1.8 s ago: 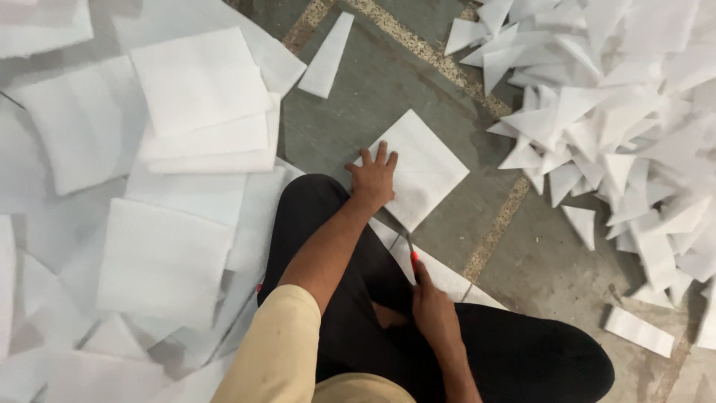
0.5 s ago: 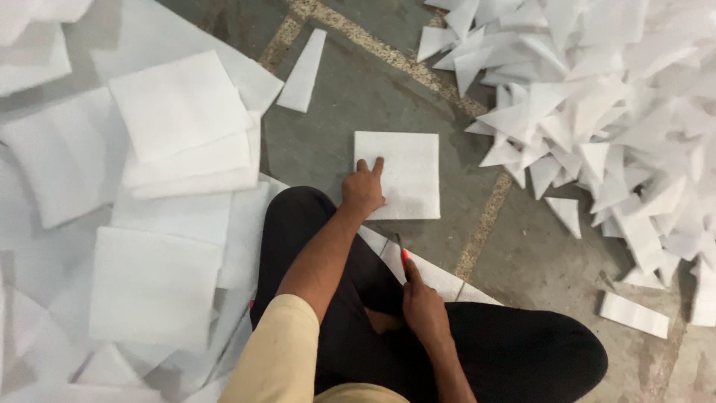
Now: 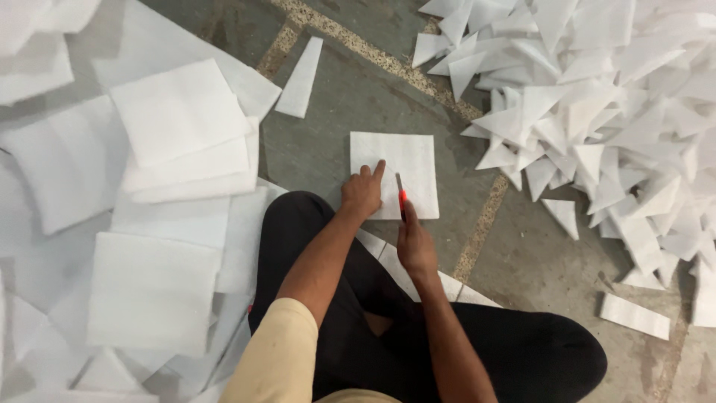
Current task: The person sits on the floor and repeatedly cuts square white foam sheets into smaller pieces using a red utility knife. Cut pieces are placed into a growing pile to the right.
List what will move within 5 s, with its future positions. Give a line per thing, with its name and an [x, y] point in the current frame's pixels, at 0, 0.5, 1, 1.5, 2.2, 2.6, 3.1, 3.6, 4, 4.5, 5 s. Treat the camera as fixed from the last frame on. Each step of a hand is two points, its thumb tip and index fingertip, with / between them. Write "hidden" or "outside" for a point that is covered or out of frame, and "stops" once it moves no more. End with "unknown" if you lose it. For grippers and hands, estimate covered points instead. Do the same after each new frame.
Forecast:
red utility knife: [403, 198] [396, 153] [416, 260] [469, 205] [457, 205] [436, 240] [441, 259] [463, 264] [520, 254] [512, 243] [469, 235]
square white foam sheet: [393, 176] [393, 176] [399, 178] [418, 205] [429, 204] [402, 222] [426, 270] [429, 284] [479, 260] hidden hidden
left hand: [380, 204]/[380, 162] [379, 201]/[380, 162] [384, 206]/[388, 169] [393, 192]/[376, 165] [420, 205]/[421, 187] [399, 200]/[397, 184] [419, 282]/[422, 244] [424, 285]/[419, 241] [491, 264]/[520, 225] [354, 130]/[339, 85] [246, 133]/[213, 110]
right hand: [401, 225]/[409, 199] [397, 176]/[401, 154] [418, 287]/[431, 260] [451, 219]/[451, 223] [437, 216]/[436, 209] [417, 251]/[428, 244] [429, 284]/[438, 259] [454, 280]/[462, 264] [504, 254]/[495, 254] [491, 242]/[483, 248] [453, 246]/[455, 246]

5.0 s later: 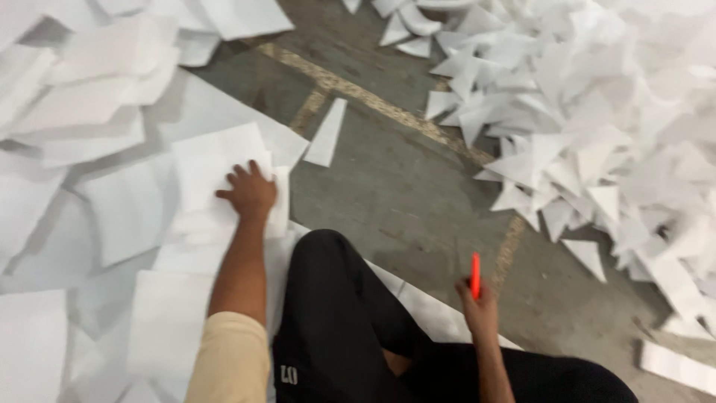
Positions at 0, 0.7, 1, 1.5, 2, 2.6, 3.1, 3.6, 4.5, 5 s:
red utility knife: [475, 273] [450, 259] [411, 249] [393, 175] [400, 232] [403, 247] [397, 173] [401, 260] [396, 188] [408, 284]
square white foam sheet: [222, 168] [392, 204] [391, 209] [392, 208] [391, 207] [394, 207] [394, 206] [392, 205] [396, 206] [400, 208]
left hand: [274, 180]/[249, 162] [397, 255]/[408, 224] [374, 239]/[375, 198] [378, 233]/[379, 197] [380, 240]/[380, 195] [379, 235]/[381, 196] [384, 236]/[381, 195] [384, 235]/[380, 193] [386, 237]/[383, 194] [388, 237]/[384, 202]
right hand: [460, 284]/[463, 284] [445, 281]/[456, 260] [411, 274]/[421, 247] [394, 196]/[396, 175] [403, 252]/[403, 230] [406, 274]/[411, 249] [398, 194]/[400, 173] [404, 286]/[406, 260] [398, 206]/[401, 186] [413, 315]/[415, 288]

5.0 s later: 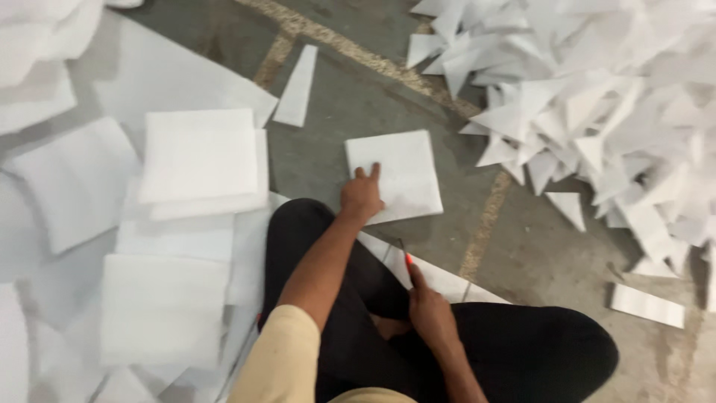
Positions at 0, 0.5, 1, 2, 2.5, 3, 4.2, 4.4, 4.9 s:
red utility knife: [407, 261] [399, 204] [391, 153] [466, 202] [449, 199] [433, 234] [447, 259] [485, 254] [504, 242]
square white foam sheet: [394, 177] [392, 176] [392, 175] [417, 196] [420, 198] [408, 226] [425, 293] [431, 280] hidden
left hand: [381, 207]/[373, 169] [382, 202]/[378, 161] [379, 197]/[377, 159] [390, 193]/[371, 166] [423, 200]/[420, 180] [398, 205]/[398, 190] [442, 299]/[447, 261] [452, 295]/[460, 265] [395, 174]/[396, 127]
right hand: [414, 293]/[415, 264] [400, 231]/[407, 206] [391, 174]/[394, 151] [453, 217]/[456, 215] [435, 212]/[428, 201] [416, 245]/[421, 236] [449, 274]/[457, 265] [483, 259]/[485, 253] [488, 247]/[477, 254]

